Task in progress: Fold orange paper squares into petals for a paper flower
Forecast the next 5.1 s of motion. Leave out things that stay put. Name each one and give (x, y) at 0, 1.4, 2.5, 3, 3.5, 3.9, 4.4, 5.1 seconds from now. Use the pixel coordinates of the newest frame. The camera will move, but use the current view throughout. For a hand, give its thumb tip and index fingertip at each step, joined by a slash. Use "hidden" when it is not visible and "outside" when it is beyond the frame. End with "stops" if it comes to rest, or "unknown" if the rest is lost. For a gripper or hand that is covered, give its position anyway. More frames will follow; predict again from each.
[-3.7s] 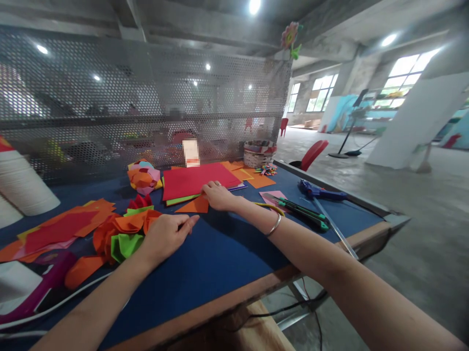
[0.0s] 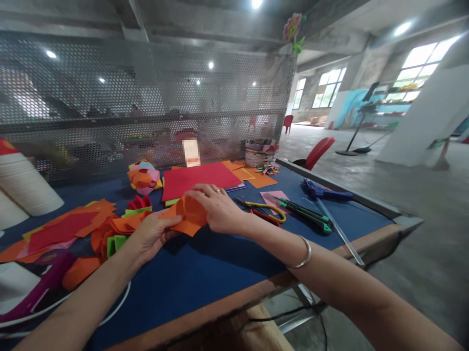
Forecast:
creased orange paper square: (186, 214) (192, 205) (188, 229) (186, 232) (190, 233) (182, 230) stops
red and yellow handled scissors: (262, 211) (262, 211) (262, 211) (262, 211) (252, 209) (205, 193) (205, 211) (202, 218)
right hand: (204, 218)/(185, 198) (193, 209)/(195, 208) (195, 209)/(195, 211) (208, 207)/(211, 203) (250, 214)/(251, 205) (196, 202)/(196, 199) (194, 218)/(205, 217) (192, 227)/(208, 223)

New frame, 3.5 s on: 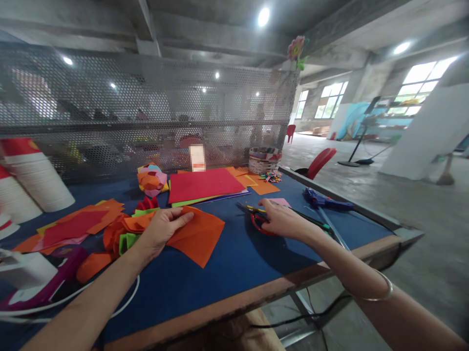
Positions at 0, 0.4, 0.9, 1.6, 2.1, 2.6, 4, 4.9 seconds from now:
creased orange paper square: (196, 235) (189, 232) (189, 229) (188, 230) (187, 231) (187, 234) hidden (186, 234)
red and yellow handled scissors: (256, 214) (216, 196) (218, 212) (218, 217) (217, 216) (219, 218) stops
right hand: (254, 219)/(254, 211) (203, 205)/(203, 203) (202, 219)/(211, 220) (202, 228)/(214, 225) (200, 227)/(215, 225) (200, 229)/(218, 225) stops

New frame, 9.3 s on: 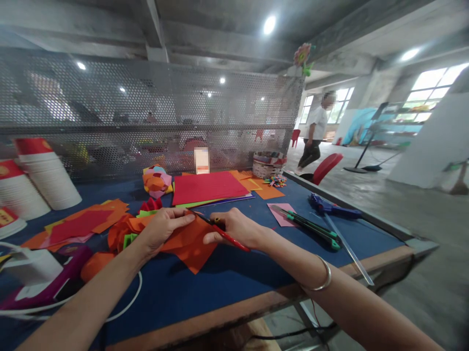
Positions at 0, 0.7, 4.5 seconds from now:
creased orange paper square: (191, 242) (192, 244) (193, 209)
red and yellow handled scissors: (218, 228) (219, 230) (229, 211)
right hand: (196, 243)/(220, 234) (196, 241)/(222, 234) (216, 196)/(212, 199)

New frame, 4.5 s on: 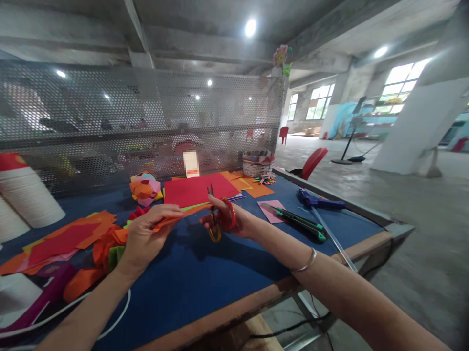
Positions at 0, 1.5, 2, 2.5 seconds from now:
creased orange paper square: (180, 214) (194, 254) (192, 255) (190, 256)
red and yellow handled scissors: (218, 214) (210, 213) (209, 214) (208, 217)
left hand: (179, 217)/(180, 213) (194, 226)/(194, 228) (190, 220)/(190, 220) unknown
right hand: (204, 200)/(201, 203) (192, 234)/(204, 212) (193, 230)/(202, 213) (192, 220)/(197, 216)

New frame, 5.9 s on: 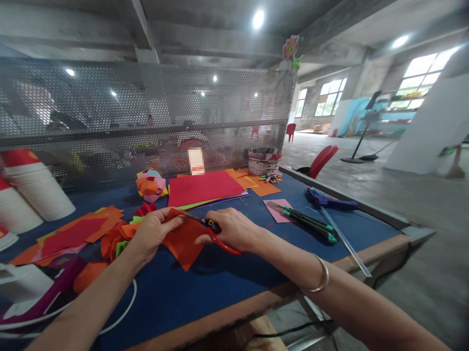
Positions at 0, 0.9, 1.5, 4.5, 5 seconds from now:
red and yellow handled scissors: (210, 228) (211, 229) (211, 230) (246, 213) (245, 209)
left hand: (183, 211)/(185, 211) (183, 212)/(186, 213) (185, 213)/(187, 213) (189, 218)/(193, 220) (186, 215)/(191, 216)
right hand: (192, 247)/(209, 231) (194, 247)/(211, 231) (194, 245)/(211, 232) (238, 215)/(239, 207) (241, 212)/(244, 204)

